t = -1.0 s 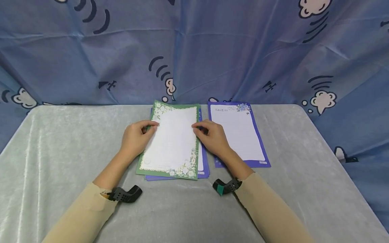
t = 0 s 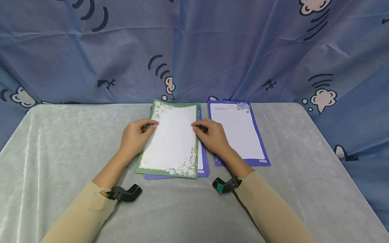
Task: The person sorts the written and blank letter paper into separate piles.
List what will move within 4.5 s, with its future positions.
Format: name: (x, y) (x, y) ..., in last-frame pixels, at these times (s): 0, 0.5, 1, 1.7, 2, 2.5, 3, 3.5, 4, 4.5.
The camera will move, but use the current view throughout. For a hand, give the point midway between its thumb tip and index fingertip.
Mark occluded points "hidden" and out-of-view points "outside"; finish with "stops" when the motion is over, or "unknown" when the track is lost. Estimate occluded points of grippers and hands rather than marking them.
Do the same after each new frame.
green-bordered blank letter paper: (171, 139) (172, 139) (171, 137) (156, 124) (133, 117) (107, 126) (113, 140) stops
left hand: (164, 124) (165, 126) (163, 124) (144, 113) (119, 108) (96, 114) (106, 129) (104, 134) (128, 118) (160, 126)
right hand: (199, 127) (200, 127) (200, 126) (189, 112) (170, 104) (146, 110) (148, 124) (148, 125) (163, 119) (199, 127)

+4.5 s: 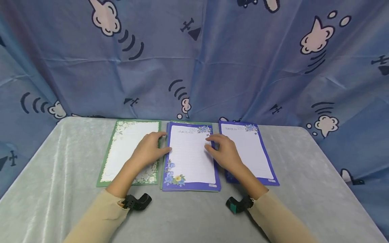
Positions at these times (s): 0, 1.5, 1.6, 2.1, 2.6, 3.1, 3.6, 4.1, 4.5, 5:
left hand: (176, 140) (181, 143) stops
right hand: (212, 142) (214, 145) (215, 145) (215, 145) (214, 145) (214, 145) (217, 144) (216, 147) (220, 143) (220, 143)

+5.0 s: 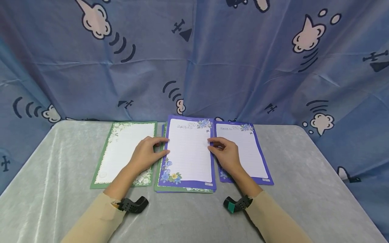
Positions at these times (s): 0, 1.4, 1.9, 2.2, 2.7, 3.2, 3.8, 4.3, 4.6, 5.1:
purple-bordered written letter paper: (189, 151) (195, 145) (219, 142) (234, 146) (239, 150) stops
left hand: (176, 146) (180, 139) (205, 132) (220, 134) (226, 139) (225, 146) (225, 147) (217, 140) (188, 136) (182, 143)
right hand: (215, 143) (224, 134) (246, 130) (260, 133) (262, 139) (259, 143) (257, 142) stops

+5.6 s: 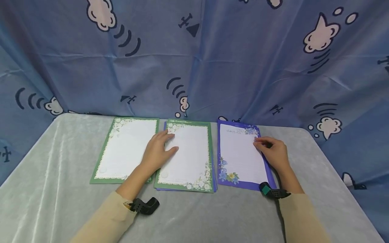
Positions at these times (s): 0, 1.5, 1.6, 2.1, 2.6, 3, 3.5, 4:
right hand: (261, 141) (243, 140) (235, 140) (218, 145) (215, 147) stops

